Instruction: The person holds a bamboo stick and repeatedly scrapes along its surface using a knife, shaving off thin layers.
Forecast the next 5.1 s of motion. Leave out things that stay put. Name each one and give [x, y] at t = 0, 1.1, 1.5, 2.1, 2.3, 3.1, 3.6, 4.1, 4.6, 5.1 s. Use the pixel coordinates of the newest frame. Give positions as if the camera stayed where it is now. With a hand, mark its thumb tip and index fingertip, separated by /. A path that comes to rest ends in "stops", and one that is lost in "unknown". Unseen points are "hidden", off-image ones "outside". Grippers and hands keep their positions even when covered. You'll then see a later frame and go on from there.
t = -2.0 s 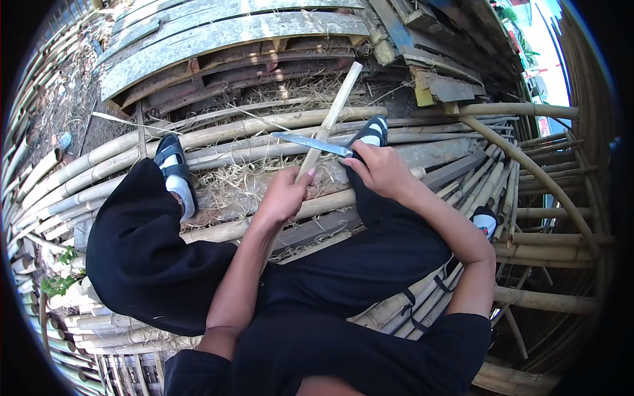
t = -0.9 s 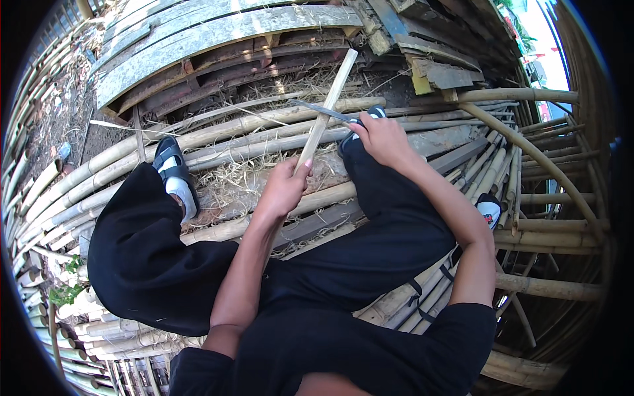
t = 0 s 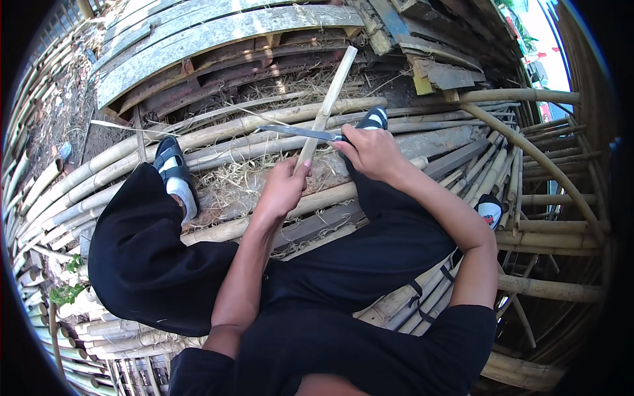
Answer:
knife with dark handle: [315, 135] [303, 141] [325, 115] [329, 121] [326, 114] [299, 142] [307, 133] [324, 111] stops
right hand: [336, 141]/[351, 137] [329, 149]/[340, 143] [341, 128]/[346, 133] [345, 131]/[360, 131] [341, 128]/[348, 142] [324, 147]/[337, 144] [327, 142]/[341, 142] [337, 124]/[347, 140] [340, 125]/[358, 123] [342, 125]/[355, 123]

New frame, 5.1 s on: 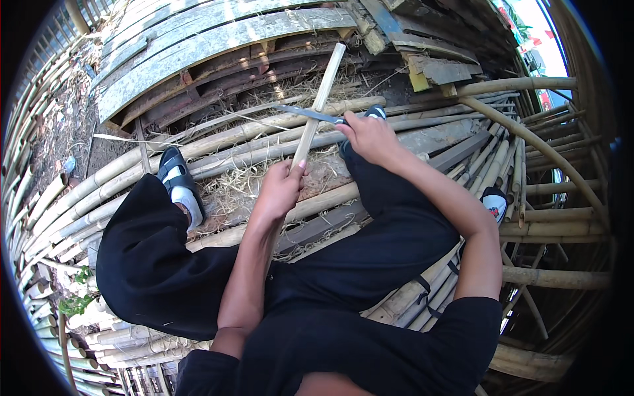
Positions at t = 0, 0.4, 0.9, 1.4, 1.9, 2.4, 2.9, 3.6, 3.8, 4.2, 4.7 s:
knife with dark handle: [323, 117] [326, 112] [327, 120] [324, 113] [329, 116] [328, 125] [319, 126] [325, 115] [324, 117] [333, 116] [297, 151]
right hand: [339, 127]/[352, 124] [343, 119]/[359, 113] [341, 120]/[357, 141] [337, 122]/[351, 129] [339, 129]/[349, 125] [341, 132]/[353, 128] [338, 133]/[350, 132] [338, 134]/[351, 127] [343, 129]/[355, 125] [348, 126]/[360, 124] [323, 150]/[334, 149]

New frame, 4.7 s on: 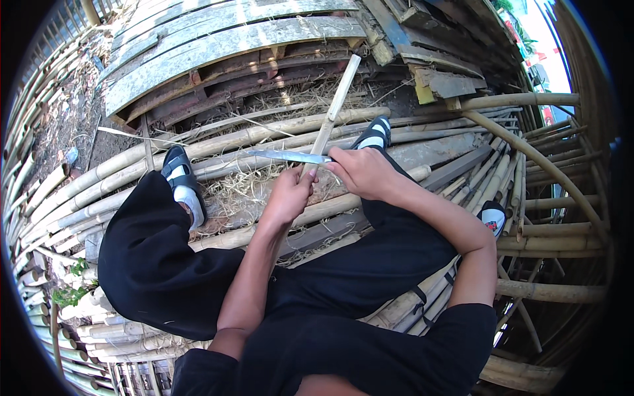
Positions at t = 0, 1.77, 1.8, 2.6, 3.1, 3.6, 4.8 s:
knife with dark handle: [305, 157] [332, 124] [329, 128] [324, 140] [343, 114] [352, 111] [305, 169]
right hand: [331, 158]/[341, 157] [347, 136]/[356, 153] [344, 138]/[351, 163] [336, 149]/[341, 152] [358, 131]/[369, 140] [368, 116]/[381, 115] [327, 169]/[340, 155]

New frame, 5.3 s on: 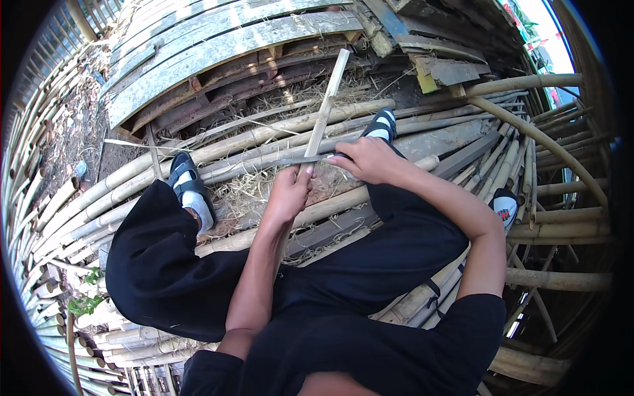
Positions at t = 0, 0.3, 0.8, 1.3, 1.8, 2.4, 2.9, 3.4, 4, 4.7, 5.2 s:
flat bamboo stick: [312, 147] [314, 144] [312, 151] [314, 149] [325, 150] [319, 154] [305, 148] [310, 150] stops
knife with dark handle: [315, 158] [307, 166] [315, 122] [352, 100] [365, 92] [358, 93] [284, 180] [340, 99] [340, 96] [326, 125] [320, 140]
right hand: [333, 153]/[343, 150] [332, 165]/[342, 151] [331, 131]/[345, 132] [363, 112]/[378, 116] [377, 93]/[393, 93] [369, 100]/[384, 100] [313, 174]/[324, 155] [348, 111]/[356, 126] [348, 110]/[361, 118] [344, 128]/[355, 128] [341, 145]/[350, 136]

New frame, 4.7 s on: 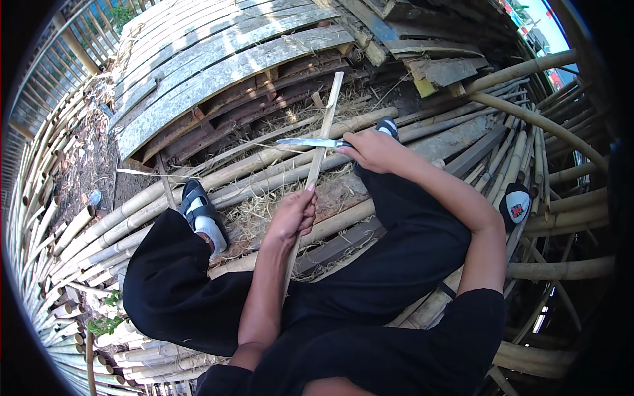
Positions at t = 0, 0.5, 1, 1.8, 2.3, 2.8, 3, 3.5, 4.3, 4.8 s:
knife with dark handle: [324, 143] [319, 158] [346, 106] [331, 144] [343, 117] [329, 143] [338, 117] [345, 108] [345, 107] [350, 103]
right hand: [342, 144]/[353, 142] [340, 161]/[349, 151] [365, 116]/[372, 116] [353, 144]/[360, 141] [360, 122]/[373, 124] [347, 144]/[359, 143] [351, 127]/[363, 129] [357, 118]/[368, 122] [358, 120]/[370, 126] [359, 115]/[371, 122]

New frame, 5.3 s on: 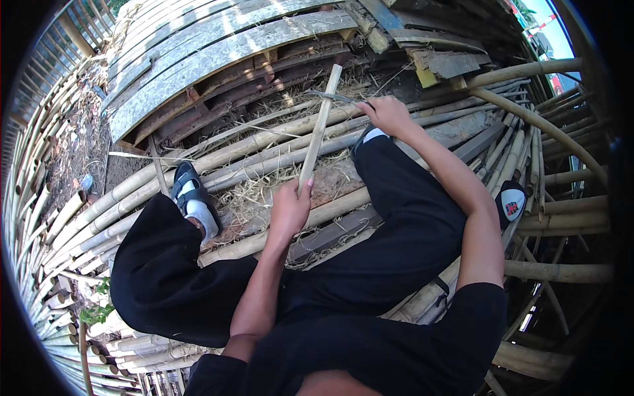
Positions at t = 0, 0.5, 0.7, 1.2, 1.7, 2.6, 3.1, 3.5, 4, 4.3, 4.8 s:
flat bamboo stick: [310, 160] [307, 158] [304, 158] [302, 157] [311, 162] [304, 158] [298, 158] [300, 159] [302, 159] [304, 160] [295, 159]
knife with dark handle: [343, 99] [334, 103] [321, 125] [333, 100] [341, 96] [331, 103] [307, 130] [314, 129] [312, 132] [316, 131] [318, 117]
right hand: [357, 105]/[369, 111] [347, 107]/[361, 113] [336, 127]/[353, 126] [346, 107]/[361, 109] [353, 101]/[368, 103] [346, 109]/[360, 110] [323, 133]/[336, 126] [327, 131]/[343, 129] [326, 132]/[342, 129] [333, 129]/[348, 129] [333, 119]/[346, 117]

